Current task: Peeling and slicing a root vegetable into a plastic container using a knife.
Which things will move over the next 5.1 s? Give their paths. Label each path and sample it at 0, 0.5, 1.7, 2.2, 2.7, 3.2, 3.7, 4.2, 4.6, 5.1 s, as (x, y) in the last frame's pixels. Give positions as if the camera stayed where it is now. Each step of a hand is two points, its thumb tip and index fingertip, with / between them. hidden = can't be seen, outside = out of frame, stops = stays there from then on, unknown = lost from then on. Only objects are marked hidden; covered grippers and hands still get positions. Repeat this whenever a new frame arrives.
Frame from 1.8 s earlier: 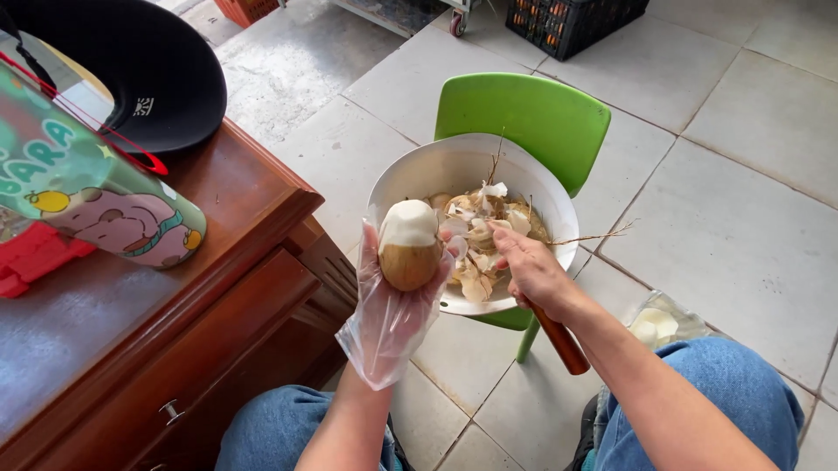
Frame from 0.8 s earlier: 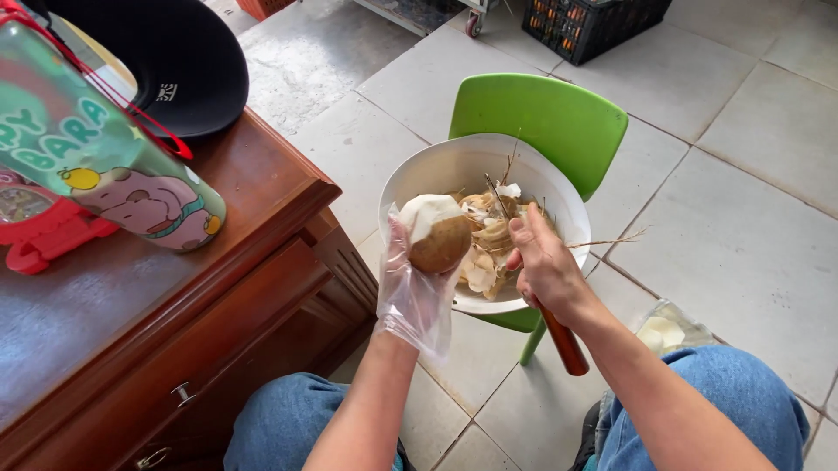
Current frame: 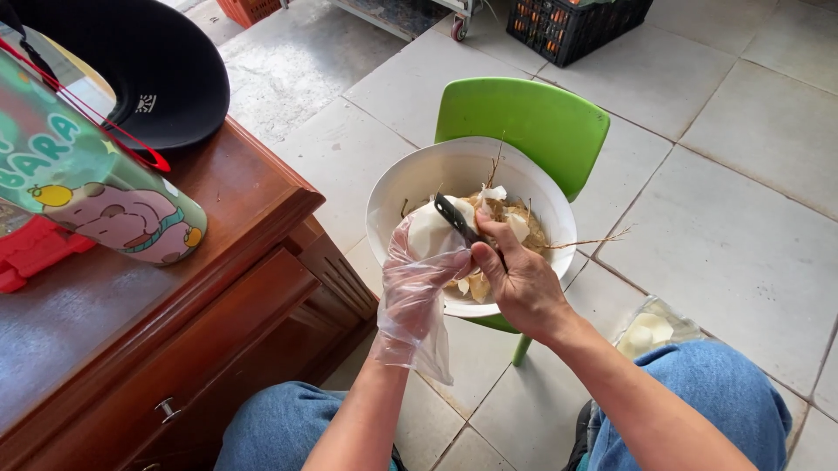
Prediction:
round jicama root: (440, 232) (456, 251) (442, 260) (413, 252) (422, 265) (417, 249) (423, 261) (417, 241) (445, 228) (432, 229)
knife with wooden handle: (495, 259) (528, 266) (513, 294) (487, 273) (476, 285) (517, 288) (484, 285) (512, 283) (514, 260) (478, 274)
left hand: (500, 256)/(451, 216) (468, 257)/(439, 217) (438, 258)/(421, 216) (351, 224)/(406, 211) (382, 229)/(421, 228) (363, 226)/(408, 221) (387, 224)/(422, 231) (357, 225)/(402, 223) (434, 236)/(408, 204) (391, 217)/(416, 213)
right hand: (474, 245)/(472, 217) (513, 212)/(503, 230) (494, 236)/(476, 237) (481, 263)/(463, 221) (452, 267)/(437, 238) (497, 232)/(500, 222) (463, 267)/(441, 244) (502, 226)/(499, 222) (515, 209)/(483, 250) (457, 275)/(457, 228)

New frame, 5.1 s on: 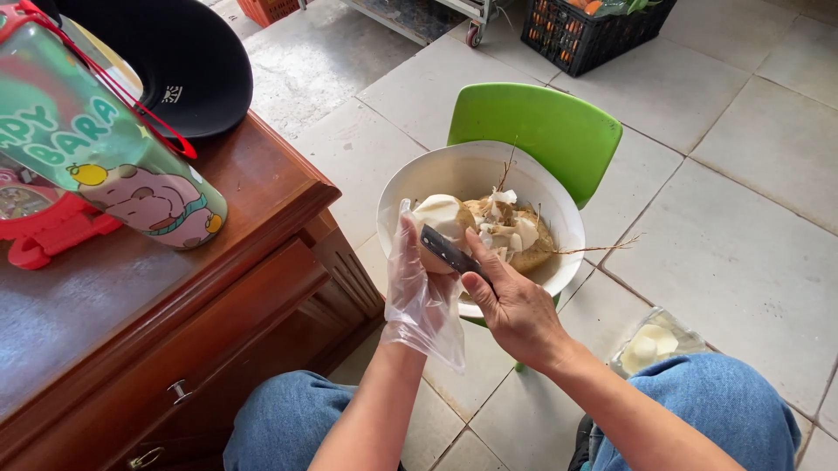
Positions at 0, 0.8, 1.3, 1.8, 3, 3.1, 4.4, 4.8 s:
round jicama root: (443, 230) (442, 233) (447, 247) (448, 249) (447, 255) (454, 257) (435, 249) (436, 249)
knife with wooden handle: (487, 276) (492, 282) (516, 272) (517, 261) (507, 271) (519, 292) (530, 299) (492, 275)
left hand: (403, 216)/(427, 214) (434, 211)/(420, 205) (415, 232)/(437, 220) (415, 224)/(435, 223) (415, 229)/(437, 226) (416, 238)/(431, 224) (387, 223)/(436, 226) (406, 233)/(432, 222)
right hand: (467, 276)/(467, 230) (487, 232)/(471, 229) (507, 217)/(502, 231) (504, 229)/(508, 199) (491, 267)/(481, 230) (498, 250)/(481, 231) (511, 238)/(498, 250) (474, 264)/(466, 223)

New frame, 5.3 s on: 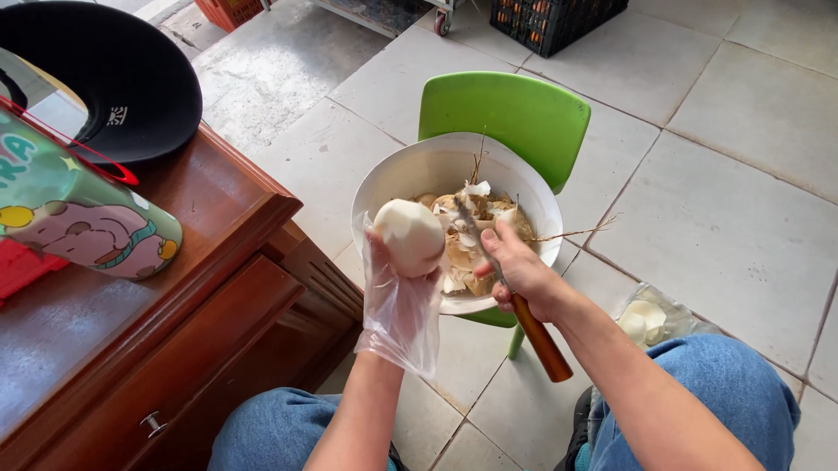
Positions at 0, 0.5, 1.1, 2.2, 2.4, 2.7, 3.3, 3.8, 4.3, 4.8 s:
round jicama root: (409, 238) (405, 228) (415, 242) (423, 253) (428, 254) (419, 265) (413, 259) (412, 262) (406, 259) (414, 266)
knife with wooden handle: (507, 287) (474, 265) (467, 270) (493, 301) (474, 269) (506, 284) (478, 298) (477, 300) (475, 287) (467, 287)
left hand: (372, 226)/(404, 219) (401, 222)/(409, 215) (395, 229)/(403, 222) (406, 244)/(408, 226) (388, 216)/(431, 215) (391, 238)/(418, 234) (378, 234)/(420, 233) (380, 234)/(409, 234) (371, 235)/(414, 236) (379, 238)/(418, 230)
right hand: (484, 227)/(498, 221) (445, 263)/(448, 211) (434, 269)/(435, 220) (465, 244)/(448, 239) (461, 256)/(452, 243) (483, 223)/(468, 224) (444, 299)/(441, 243) (463, 247)/(450, 258) (451, 286)/(452, 238) (442, 282)/(434, 243)

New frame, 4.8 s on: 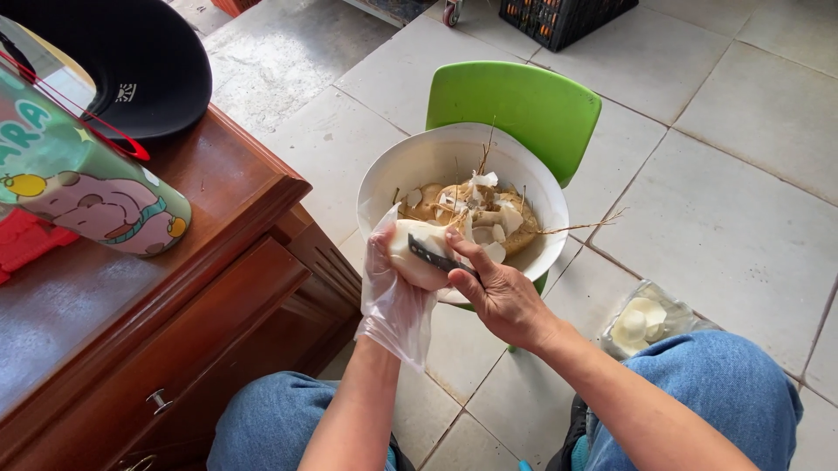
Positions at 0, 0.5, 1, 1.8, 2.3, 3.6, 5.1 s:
round jicama root: (422, 254) (425, 231) (416, 233) (411, 231) (426, 242) (690, 329) (639, 326)
knife with wooden handle: (474, 276) (486, 282) (474, 291) (480, 266) (512, 213) (781, 428) (686, 363)
left hand: (387, 224)/(426, 218) (375, 199)/(409, 184) (451, 212)/(400, 195) (360, 210)/(407, 207) (394, 208)/(417, 219) (696, 295)/(677, 306) (642, 306)/(639, 304)
right hand: (450, 271)/(442, 232) (466, 240)/(451, 226) (460, 239)/(447, 236) (443, 267)/(452, 224) (471, 205)/(469, 186) (809, 398)/(763, 431) (698, 328)/(675, 366)

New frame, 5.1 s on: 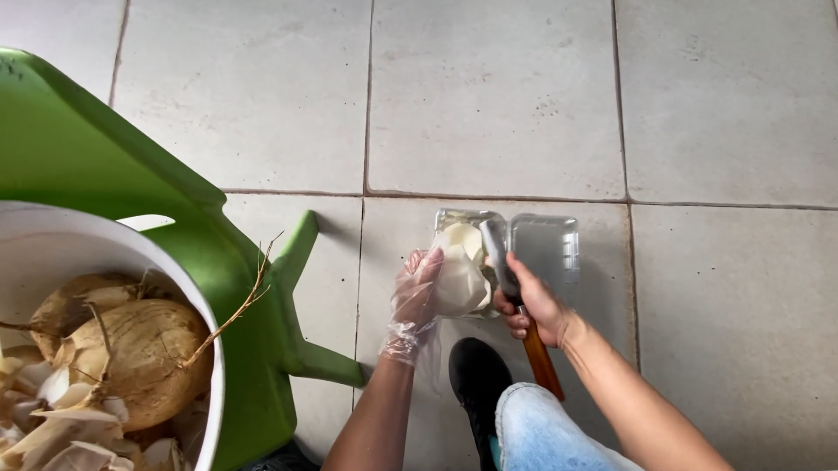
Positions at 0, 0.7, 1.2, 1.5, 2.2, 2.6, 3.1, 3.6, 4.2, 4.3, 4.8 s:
round jicama root: (457, 280) (459, 279) (458, 283) (449, 288) (455, 287) (453, 290) (440, 280) (455, 286) (448, 298) (443, 290) (447, 282)
knife with wooden handle: (517, 301) (505, 307) (495, 308) (513, 310) (494, 315) (489, 310) (510, 311) (486, 313) (489, 325) (496, 315) (477, 305)
left hand: (445, 259)/(445, 248) (465, 248)/(444, 259) (473, 271)/(444, 255) (440, 250)/(434, 264) (463, 258)/(440, 266) (467, 262)/(446, 270) (426, 242)/(426, 253) (450, 251)/(437, 264) (441, 245)/(436, 258) (423, 245)/(433, 261) (436, 249)/(433, 259)
right hand: (510, 249)/(510, 311) (501, 271)/(476, 260) (493, 260)/(485, 284) (513, 252)/(505, 322) (486, 279)/(466, 275) (468, 278)/(469, 277) (499, 235)/(496, 311) (482, 282)/(469, 279) (484, 270)/(482, 334) (487, 255)/(491, 322) (471, 294)/(462, 271)

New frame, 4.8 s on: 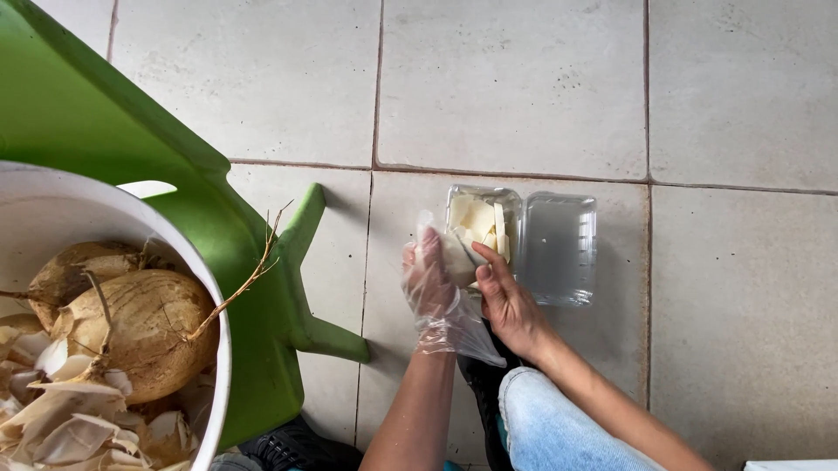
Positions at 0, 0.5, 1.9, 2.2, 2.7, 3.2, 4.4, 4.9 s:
round jicama root: (456, 260) (460, 272) (457, 276) (458, 281) (447, 272) (457, 259) (444, 259) (462, 266)
knife with wooden handle: (487, 285) (494, 292) (486, 287) (487, 288) (526, 287) (487, 293) (507, 286) (491, 286)
left hand: (447, 226)/(441, 236) (445, 245)/(435, 244) (481, 246)/(460, 249) (481, 250)/(463, 264) (435, 231)/(451, 242) (438, 235)/(448, 240) (409, 237)/(426, 236) (424, 248)/(425, 245)
right hand: (482, 273)/(472, 250) (490, 258)/(480, 278) (477, 274)/(471, 265) (481, 274)/(473, 263) (513, 220)/(517, 285) (483, 283)/(472, 255) (495, 258)/(495, 244) (480, 269)/(473, 250)

